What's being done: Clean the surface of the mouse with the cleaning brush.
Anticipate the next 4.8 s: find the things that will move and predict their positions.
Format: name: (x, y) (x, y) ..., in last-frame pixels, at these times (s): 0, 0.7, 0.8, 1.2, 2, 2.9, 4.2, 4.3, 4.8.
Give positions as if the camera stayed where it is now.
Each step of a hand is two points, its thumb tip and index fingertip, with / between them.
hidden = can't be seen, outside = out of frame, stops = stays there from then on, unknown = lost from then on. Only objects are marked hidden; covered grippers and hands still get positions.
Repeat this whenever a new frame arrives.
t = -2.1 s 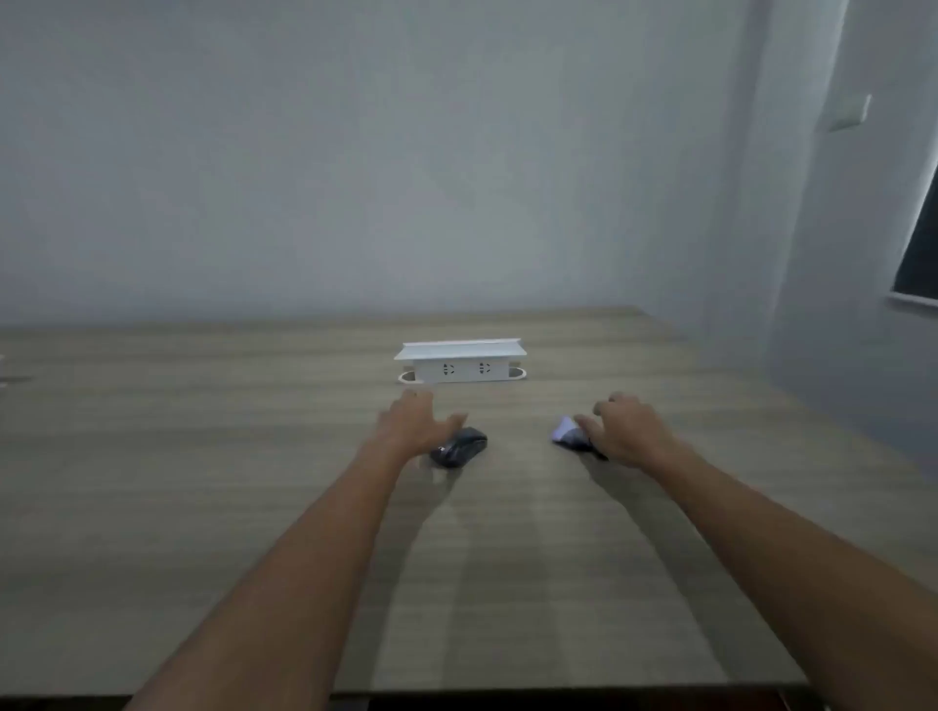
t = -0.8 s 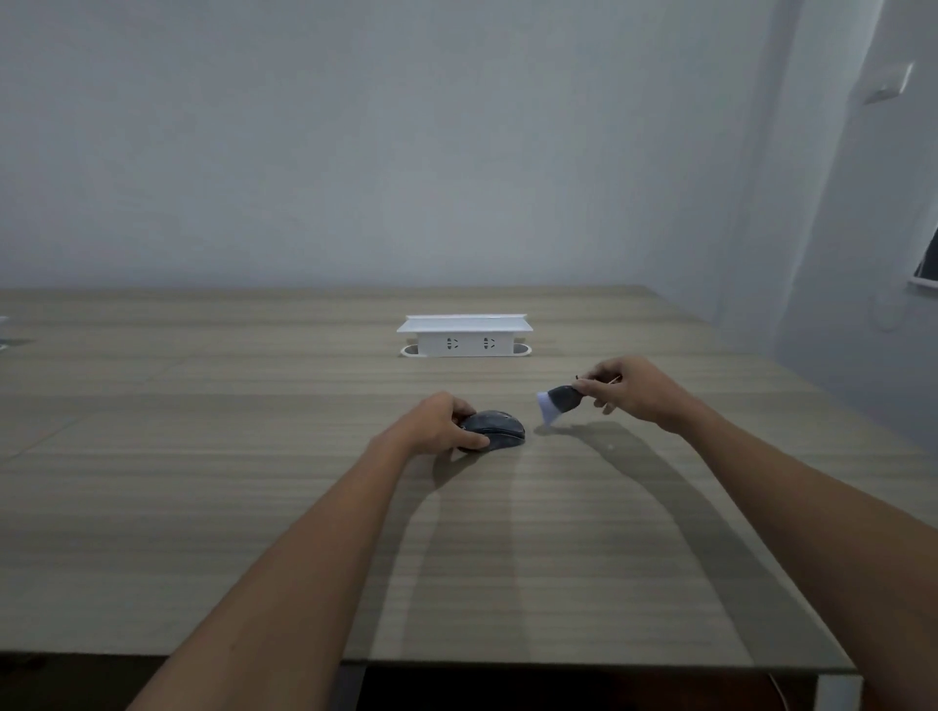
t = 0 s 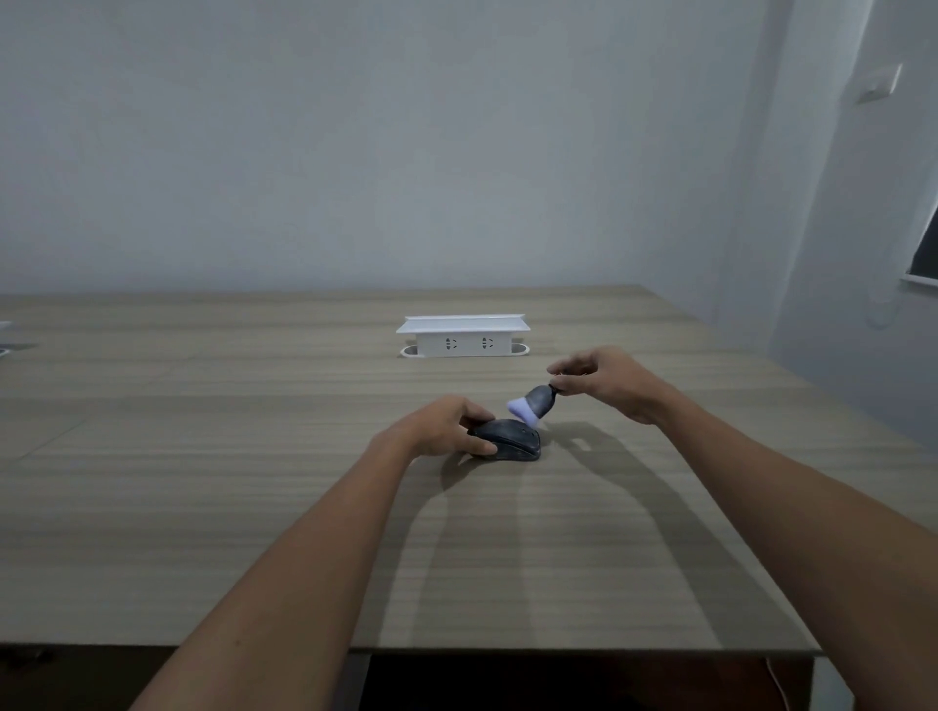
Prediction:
black cleaning brush with pale bristles: (536, 402) (534, 410) (548, 413) (542, 406) (556, 413) (554, 411) (567, 422) (554, 413) (546, 418)
right hand: (556, 384)/(554, 374) (549, 391)/(553, 400) (556, 392)/(560, 399) (547, 386)/(550, 393) (548, 390)/(553, 396) (556, 390)/(557, 398) (563, 403)/(563, 411) (559, 396)/(560, 404) (545, 402)/(548, 412)

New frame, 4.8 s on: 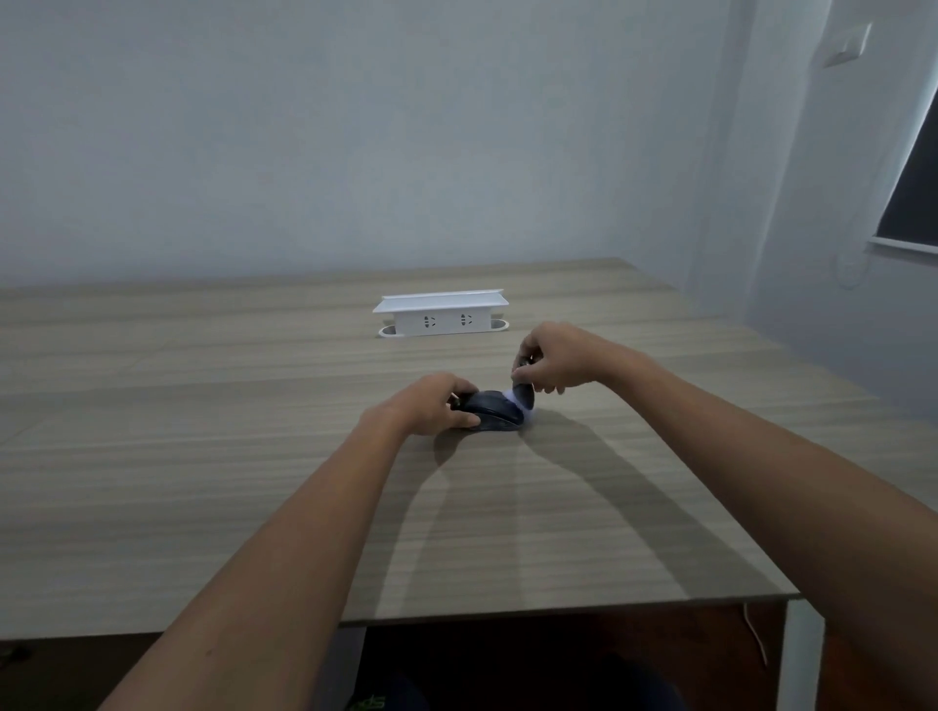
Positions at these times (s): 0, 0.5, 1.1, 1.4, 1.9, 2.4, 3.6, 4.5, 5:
black cleaning brush with pale bristles: (523, 388) (530, 387) (525, 383) (520, 379) (523, 382) (540, 396) (515, 397) (501, 409) (532, 384)
left hand: (477, 417)/(479, 399) (479, 417)/(475, 405) (485, 415)/(467, 409) (486, 406)/(463, 415) (484, 393)/(478, 384) (485, 394)/(483, 384) (484, 393)/(478, 394) stops
right hand: (522, 373)/(525, 383) (535, 361)/(537, 376) (537, 361)/(538, 375) (532, 356)/(533, 369) (535, 362)/(538, 374) (549, 379)/(551, 391) (520, 373)/(520, 383) (508, 387)/(508, 395) (535, 364)/(534, 373)

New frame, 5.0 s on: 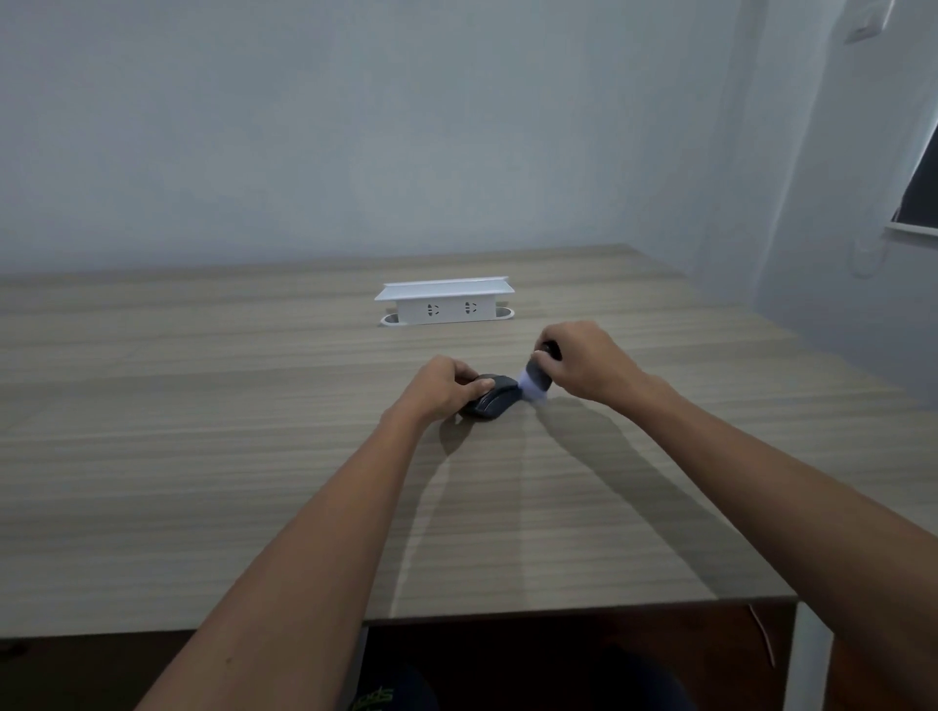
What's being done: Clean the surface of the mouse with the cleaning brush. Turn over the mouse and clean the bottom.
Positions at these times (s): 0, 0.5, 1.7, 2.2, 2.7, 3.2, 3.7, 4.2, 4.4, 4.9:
black computer mouse: (490, 397) (486, 397) (490, 399) (501, 405) stops
black cleaning brush with pale bristles: (539, 374) (530, 379) (539, 363) (533, 357) (524, 366) (534, 364) (514, 367) (547, 369) (521, 379) (551, 370)
left hand: (491, 382)/(484, 384) (490, 380)/(483, 383) (464, 419)/(498, 371) (497, 423)/(489, 386) (506, 418)/(485, 395) (509, 420)/(484, 394) (510, 420)/(483, 396) (514, 420)/(482, 402) stops
right hand: (542, 353)/(542, 362) (539, 360)/(540, 370) (548, 337)/(547, 348) (541, 332)/(541, 343) (527, 350)/(545, 361) (535, 344)/(548, 358) (521, 343)/(533, 356) (539, 351)/(554, 362) (525, 355)/(533, 366) (548, 355)/(554, 365)

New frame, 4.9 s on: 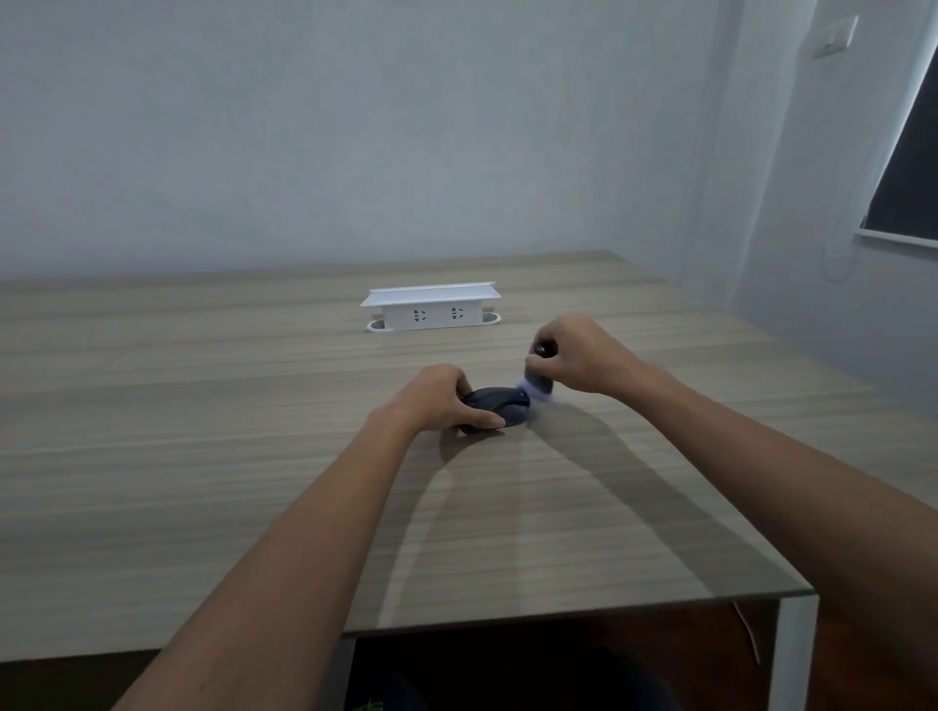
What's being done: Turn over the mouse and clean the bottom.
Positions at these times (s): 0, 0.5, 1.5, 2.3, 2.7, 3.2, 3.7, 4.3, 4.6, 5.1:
black computer mouse: (495, 408) (495, 407) (486, 409) (478, 411) (470, 413) (483, 408) (467, 412) (479, 407) (484, 408) (474, 411)
black cleaning brush with pale bristles: (539, 375) (528, 376) (545, 388) (513, 402) (500, 408) (525, 382) (495, 411) (520, 383) (535, 386) (507, 404)
left hand: (505, 424)/(471, 411) (504, 424)/(473, 416) (490, 387)/(494, 386) (488, 382)/(494, 388) (487, 382)/(493, 391) (487, 381)/(494, 383) (486, 382)/(487, 393) (486, 381)/(490, 385) stops
right hand: (537, 360)/(543, 370) (526, 361)/(539, 372) (551, 377)/(557, 384) (517, 379)/(526, 387) (497, 384)/(510, 392) (517, 365)/(521, 368) (494, 391)/(499, 391) (512, 370)/(513, 373) (527, 373)/(528, 374) (501, 382)/(506, 383)

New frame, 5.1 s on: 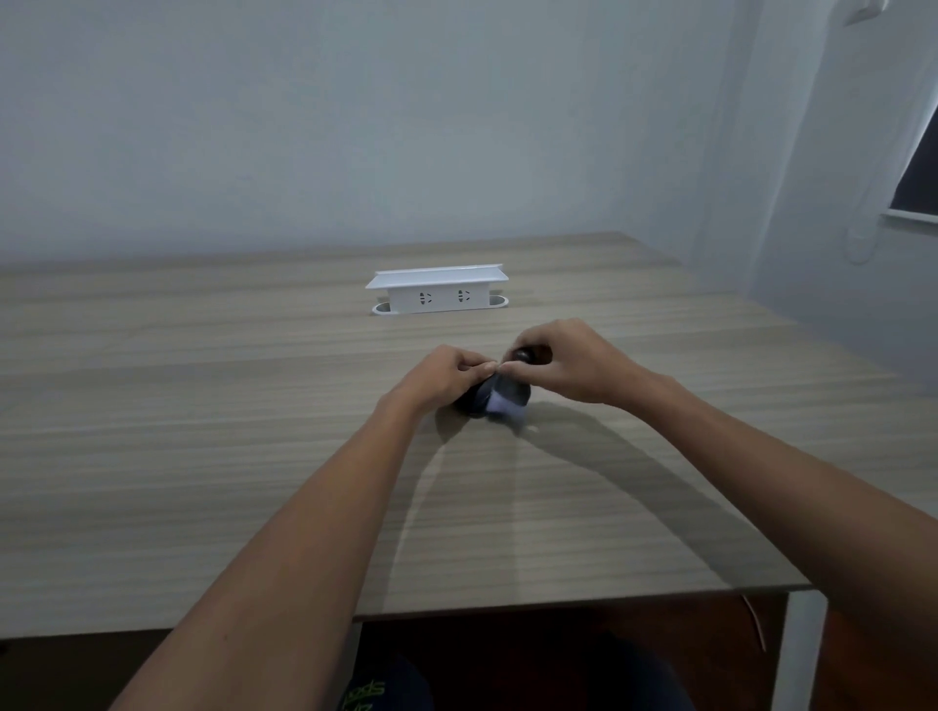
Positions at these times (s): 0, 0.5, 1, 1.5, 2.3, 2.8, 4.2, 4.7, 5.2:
black computer mouse: (479, 396) (489, 393) (497, 393) (498, 393) (507, 392) (505, 393) (506, 388) stops
black cleaning brush with pale bristles: (513, 388) (538, 373) (542, 361) (537, 375) (557, 376) (537, 387) (546, 365) (530, 366) (512, 360)
left hand: (493, 367)/(498, 368) (494, 365)/(490, 366) (470, 377)/(491, 353) (477, 412)/(503, 367) (488, 409)/(507, 364) (491, 409)/(508, 366) (503, 411)/(482, 387) (511, 404)/(481, 398) (507, 405)/(483, 400)
right hand: (507, 365)/(512, 367) (533, 353)/(536, 360) (541, 341)/(543, 350) (539, 354)/(543, 361) (548, 357)/(552, 363) (535, 366)/(537, 370) (548, 346)/(548, 352) (523, 350)/(525, 353) (510, 346)/(513, 350)

